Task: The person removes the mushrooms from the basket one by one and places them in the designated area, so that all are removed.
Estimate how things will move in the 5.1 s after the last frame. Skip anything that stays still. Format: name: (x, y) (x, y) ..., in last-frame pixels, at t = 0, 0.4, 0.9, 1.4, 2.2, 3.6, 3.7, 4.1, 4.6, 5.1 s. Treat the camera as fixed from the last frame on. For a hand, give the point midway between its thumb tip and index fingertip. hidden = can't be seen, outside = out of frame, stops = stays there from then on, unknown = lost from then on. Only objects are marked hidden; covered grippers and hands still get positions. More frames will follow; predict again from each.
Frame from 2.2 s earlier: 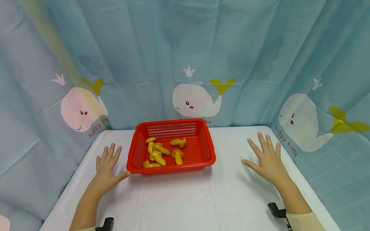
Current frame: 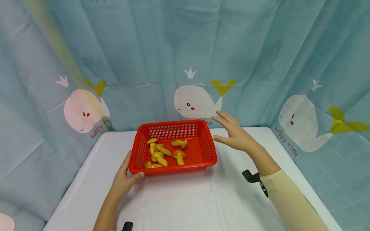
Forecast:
right hand: (209, 128) (197, 124) (182, 121) (165, 121) (153, 125) (152, 144) (153, 145) (152, 147) (153, 148) (151, 141)

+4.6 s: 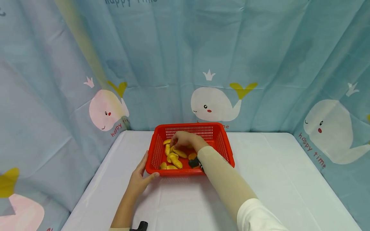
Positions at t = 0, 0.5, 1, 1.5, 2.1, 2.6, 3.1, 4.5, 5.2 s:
yellow toy mushroom: (179, 153) (177, 147) (175, 140) (172, 138) (180, 141) (196, 140) (210, 138) (235, 135) (237, 140)
right hand: (168, 149) (167, 142) (166, 133) (164, 130) (175, 133) (191, 131) (207, 130) (233, 128) (236, 133)

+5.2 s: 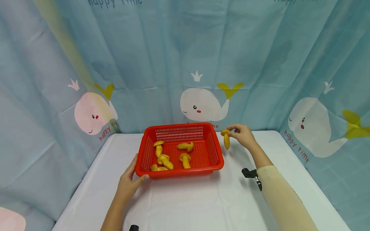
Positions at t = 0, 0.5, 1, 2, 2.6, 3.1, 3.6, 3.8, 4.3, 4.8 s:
yellow toy mushroom: (226, 139) (226, 142) (226, 145) stops
right hand: (225, 132) (225, 135) (224, 138) (223, 140) (225, 140) (225, 137) (223, 132) (222, 131) (218, 125) (209, 121)

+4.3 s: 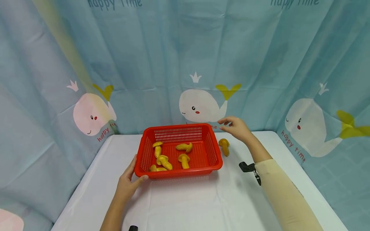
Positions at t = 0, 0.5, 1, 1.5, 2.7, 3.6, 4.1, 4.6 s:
right hand: (216, 126) (207, 121) (196, 119) (181, 121) (162, 126) (154, 131) (152, 135) (152, 139)

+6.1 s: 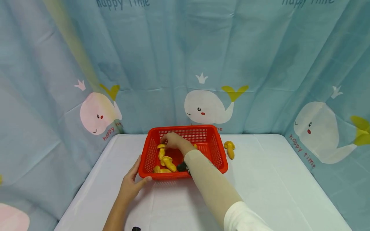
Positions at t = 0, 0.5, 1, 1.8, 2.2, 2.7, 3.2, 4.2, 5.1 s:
yellow toy mushroom: (162, 151) (161, 152) (161, 150) (158, 144) (162, 140) (168, 138) (174, 145) (202, 154) (227, 154)
right hand: (157, 147) (158, 147) (157, 146) (154, 142) (158, 137) (164, 135) (171, 140) (199, 148) (224, 149)

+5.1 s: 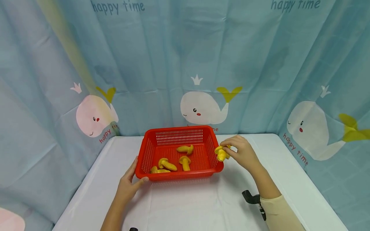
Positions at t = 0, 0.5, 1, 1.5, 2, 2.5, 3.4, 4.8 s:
yellow toy mushroom: (221, 153) (229, 152) (234, 149) (238, 146) (239, 145) (238, 147) (238, 150) (239, 152)
right hand: (219, 148) (228, 147) (233, 144) (237, 142) (238, 141) (238, 143) (238, 145) (238, 147)

